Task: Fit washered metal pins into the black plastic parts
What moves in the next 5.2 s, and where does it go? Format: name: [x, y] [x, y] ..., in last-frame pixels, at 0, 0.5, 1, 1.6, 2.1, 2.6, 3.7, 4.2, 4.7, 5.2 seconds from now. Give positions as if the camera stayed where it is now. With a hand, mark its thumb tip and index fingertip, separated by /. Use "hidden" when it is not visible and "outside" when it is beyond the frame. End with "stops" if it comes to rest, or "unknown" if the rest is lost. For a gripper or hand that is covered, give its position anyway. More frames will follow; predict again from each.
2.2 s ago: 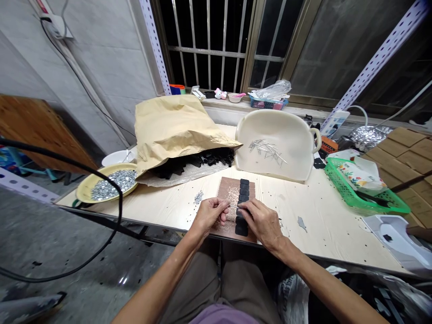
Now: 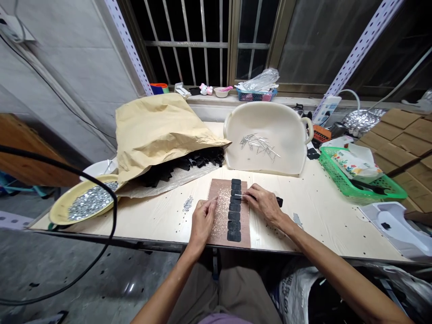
black plastic part with metal pin: [242, 197] [242, 190] [242, 185] [237, 210] [241, 183] [238, 192] hidden hidden hidden hidden
left hand: [217, 201]/[219, 197] [222, 199]/[224, 192] [221, 197]/[222, 192] [220, 197]/[220, 191] [220, 196]/[219, 190] [219, 197]/[219, 191] [212, 201]/[215, 195] [150, 212]/[153, 205] [157, 214]/[156, 205] [156, 213]/[157, 206]
right hand: [246, 196]/[245, 197] [246, 188]/[245, 189] [244, 186]/[245, 189] [244, 199]/[243, 206] [242, 191]/[243, 197] [241, 191]/[242, 195] [284, 231]/[279, 224] [188, 164]/[189, 161] [175, 167]/[179, 160] [180, 174]/[188, 167]

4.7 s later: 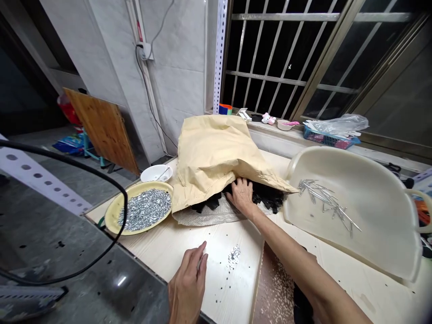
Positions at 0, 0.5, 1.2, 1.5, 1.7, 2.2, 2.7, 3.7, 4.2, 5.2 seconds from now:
bunch of black plastic parts: hidden hidden [252, 220] [257, 217] [261, 219] [255, 230] [264, 243] [231, 220] [227, 207] [265, 214]
left hand: [206, 259]/[206, 243] [207, 259]/[206, 244] [262, 209]/[260, 207] [255, 211]/[250, 209] [262, 215]/[256, 210] [266, 222]/[260, 219] [270, 229]/[267, 227] [247, 220]/[240, 216] [240, 216]/[236, 213] [275, 218]/[277, 212]
right hand: [227, 193]/[233, 187] [231, 204]/[240, 198] [252, 225]/[254, 221] [267, 210]/[266, 209] [271, 210]/[267, 215] [276, 206]/[268, 201] [285, 252]/[280, 233] [253, 206]/[247, 200] [255, 206]/[253, 201] [357, 218]/[356, 219]

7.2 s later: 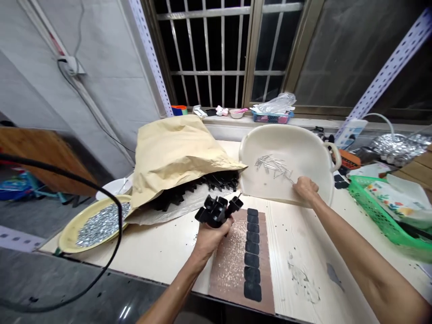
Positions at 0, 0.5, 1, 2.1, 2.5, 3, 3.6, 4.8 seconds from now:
bunch of black plastic parts: [217, 211] [216, 214] [229, 223] [216, 207] [202, 206] [232, 210] [229, 207] [233, 201]
thin metal pin: [290, 179] [272, 159] [237, 202] hidden hidden hidden hidden hidden
thin metal pin: hidden hidden hidden [289, 174] [291, 178] [245, 173] [233, 187] hidden
left hand: [235, 219]/[230, 214] [234, 225]/[230, 219] [247, 239]/[244, 229] [230, 213]/[226, 209] [222, 210]/[220, 207] [246, 226]/[241, 222] [244, 219]/[238, 215] [243, 216]/[241, 215]
right hand: [298, 186]/[298, 185] [272, 170]/[278, 150] [240, 201]/[240, 188] [293, 181]/[293, 180] [294, 176]/[297, 175] [246, 176]/[248, 154] [237, 190]/[234, 180] [254, 167]/[253, 155]

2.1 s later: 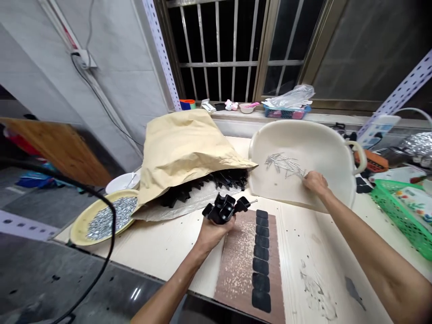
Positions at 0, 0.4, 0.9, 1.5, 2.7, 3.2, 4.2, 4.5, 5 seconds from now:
bunch of black plastic parts: [224, 209] [209, 207] [242, 213] [238, 209] [243, 203] [243, 199] [224, 184] [234, 186] [235, 195]
thin metal pin: [302, 175] [305, 180] [260, 177] [245, 191] hidden hidden hidden hidden hidden
thin metal pin: hidden hidden hidden hidden [264, 176] [253, 180] hidden hidden hidden
thin metal pin: hidden hidden hidden hidden hidden hidden [302, 170] [284, 149] [233, 187]
left hand: [239, 216]/[234, 211] [231, 213]/[228, 209] [256, 232]/[252, 227] [254, 224]/[247, 218] [254, 221]/[251, 219] [255, 214]/[250, 213] [233, 197]/[227, 199] [236, 203]/[230, 203] [239, 215]/[234, 214]
right hand: [307, 183]/[306, 181] [309, 178]/[312, 177] [262, 181]/[265, 154] [250, 195]/[246, 183] [270, 170]/[269, 155] [257, 182]/[252, 173] [309, 174]/[309, 170] [285, 152]/[289, 134] [236, 183]/[234, 168]

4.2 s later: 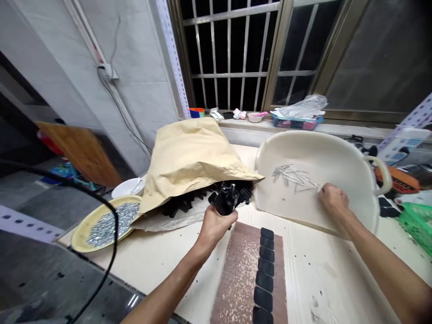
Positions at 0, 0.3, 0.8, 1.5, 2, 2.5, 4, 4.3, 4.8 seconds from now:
bunch of black plastic parts: [227, 198] [238, 200] [239, 211] [225, 204] [223, 204] [226, 214] [194, 206] [195, 226] [175, 221]
thin metal pin: [315, 184] [295, 164] [234, 209] hidden hidden hidden hidden hidden hidden
left hand: [237, 213]/[230, 215] [239, 220]/[232, 220] [242, 236]/[237, 234] [221, 227]/[218, 231] [225, 221]/[224, 214] [232, 229]/[233, 221] [146, 216]/[144, 223] [113, 219]/[118, 230] [156, 220]/[169, 223]
right hand: [323, 189]/[323, 185] [296, 168]/[301, 148] [238, 205]/[236, 187] [274, 222]/[275, 207] [239, 231]/[242, 208] [227, 217]/[223, 208] [183, 206]/[197, 203] [169, 229]/[186, 231] [169, 225]/[183, 221]

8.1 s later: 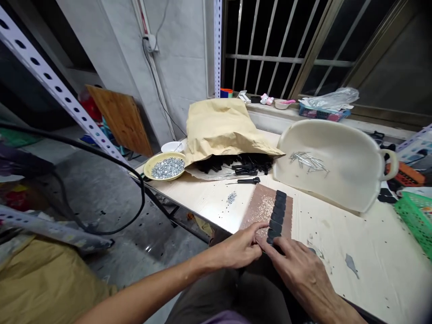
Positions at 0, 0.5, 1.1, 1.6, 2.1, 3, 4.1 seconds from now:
black plastic part with metal pin: [265, 243] [279, 246] [282, 240] [272, 236] [281, 227] [281, 223] [265, 208]
small metal washer: hidden hidden hidden [234, 190] [235, 189] [272, 216] [259, 203]
left hand: [260, 253]/[272, 226] [237, 209]/[238, 197] [236, 193]/[236, 196] [235, 192]/[236, 196] [237, 191]/[237, 193] [276, 216]/[271, 214] [262, 202]/[257, 204]
right hand: [279, 254]/[261, 238] [294, 257]/[283, 244] [295, 257]/[288, 241] [283, 251]/[274, 237] [288, 241]/[280, 228] [289, 233]/[279, 220] [269, 209]/[268, 210]

